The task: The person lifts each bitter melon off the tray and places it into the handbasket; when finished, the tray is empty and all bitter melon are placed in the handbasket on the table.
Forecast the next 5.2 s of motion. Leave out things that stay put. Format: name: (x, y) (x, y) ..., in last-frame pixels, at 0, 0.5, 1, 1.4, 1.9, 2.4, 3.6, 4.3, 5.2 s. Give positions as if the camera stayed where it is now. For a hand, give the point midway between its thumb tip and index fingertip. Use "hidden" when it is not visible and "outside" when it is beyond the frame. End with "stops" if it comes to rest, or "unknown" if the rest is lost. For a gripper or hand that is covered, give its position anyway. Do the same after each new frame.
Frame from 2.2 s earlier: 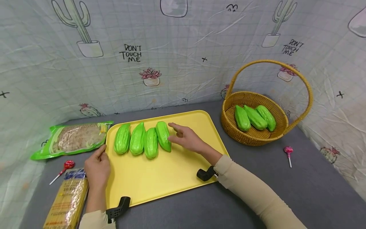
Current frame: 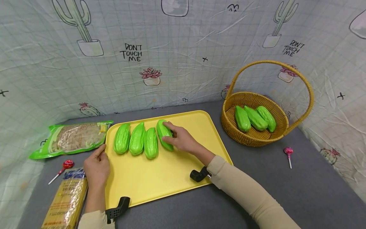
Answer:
green bitter melon: (165, 135) (172, 128) (187, 117) (201, 112) (218, 108) (229, 107) (234, 113) hidden (233, 118)
right hand: (161, 130) (169, 123) (186, 113) (200, 107) (218, 102) (229, 100) (233, 107) unknown

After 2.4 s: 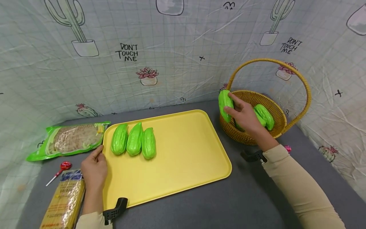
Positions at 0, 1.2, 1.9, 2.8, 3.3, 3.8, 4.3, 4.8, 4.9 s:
green bitter melon: (226, 106) (231, 112) hidden (230, 117) stops
right hand: (226, 99) (231, 106) unknown

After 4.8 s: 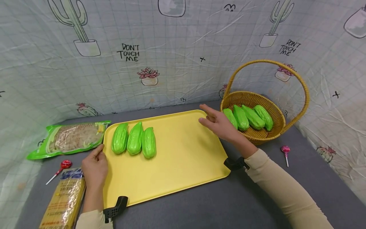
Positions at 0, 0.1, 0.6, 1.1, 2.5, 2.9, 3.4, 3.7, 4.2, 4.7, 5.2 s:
green bitter melon: (149, 142) (149, 142) (149, 142) (149, 142) (149, 143) (150, 143) (155, 141) (161, 138) (180, 129) (196, 122) (213, 115)
right hand: (199, 112) (192, 115) (169, 128) (152, 138) (145, 138) (146, 138) (152, 137) (159, 134) (178, 125) (196, 117) (214, 111)

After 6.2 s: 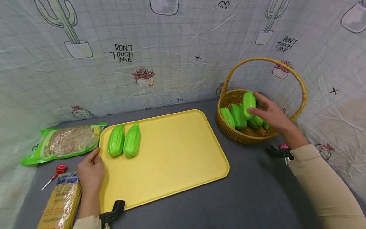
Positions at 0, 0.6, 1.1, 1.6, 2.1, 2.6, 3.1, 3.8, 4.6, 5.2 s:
green bitter melon: (249, 105) (254, 108) (256, 110) (256, 110) (247, 110) stops
right hand: (250, 99) (254, 101) (256, 103) (258, 102) (260, 101) (258, 100) (246, 101) (206, 108) (161, 124) (141, 131)

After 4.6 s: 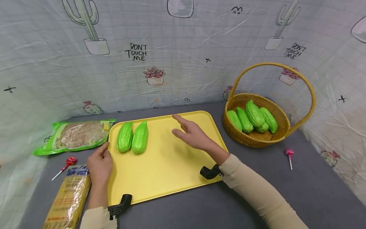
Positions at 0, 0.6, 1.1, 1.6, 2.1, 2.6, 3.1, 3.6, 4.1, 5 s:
green bitter melon: (140, 138) (140, 138) (140, 138) (140, 139) (140, 139) (140, 138) (142, 138) (144, 138) (151, 136) (198, 123)
right hand: (171, 123) (151, 129) (140, 128) (136, 130) stops

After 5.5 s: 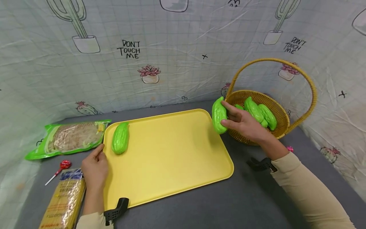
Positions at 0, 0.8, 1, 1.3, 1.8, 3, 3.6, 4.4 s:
green bitter melon: (219, 116) (245, 110) (244, 111) (244, 113) (250, 111) (250, 111) (249, 112) (245, 113)
right hand: (221, 111) (246, 105) (245, 106) (244, 109) (246, 107) (246, 109) (247, 107) (249, 103)

